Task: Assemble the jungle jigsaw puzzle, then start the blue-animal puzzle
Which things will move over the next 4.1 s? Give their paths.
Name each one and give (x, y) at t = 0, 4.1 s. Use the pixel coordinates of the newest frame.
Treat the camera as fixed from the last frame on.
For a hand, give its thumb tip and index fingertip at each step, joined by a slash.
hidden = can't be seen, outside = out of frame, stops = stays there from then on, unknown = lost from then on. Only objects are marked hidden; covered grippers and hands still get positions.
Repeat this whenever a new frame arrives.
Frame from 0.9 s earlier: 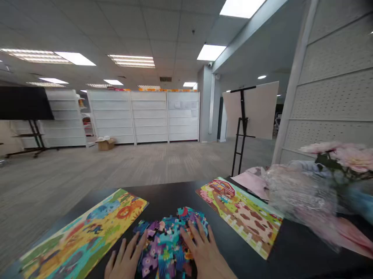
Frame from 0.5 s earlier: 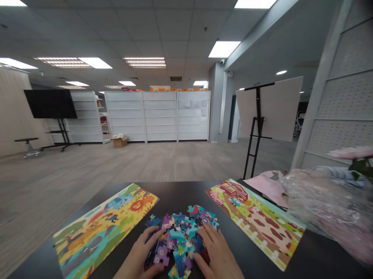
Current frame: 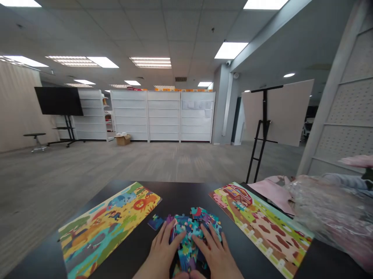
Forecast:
pile of blue and purple jigsaw pieces: (188, 236) (181, 221)
left hand: (183, 275)/(183, 232) outside
right hand: (193, 275)/(191, 238) (207, 258)/(199, 243)

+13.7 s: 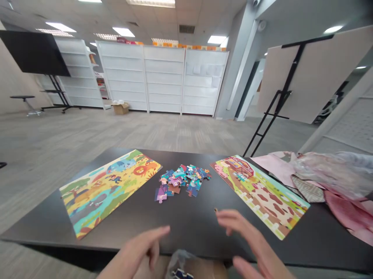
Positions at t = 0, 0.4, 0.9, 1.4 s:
pile of blue and purple jigsaw pieces: (183, 181) (187, 178) (189, 189) (188, 187)
right hand: (226, 245)/(213, 224) (193, 180)/(191, 171) (195, 190)/(193, 173) (204, 176)/(205, 167)

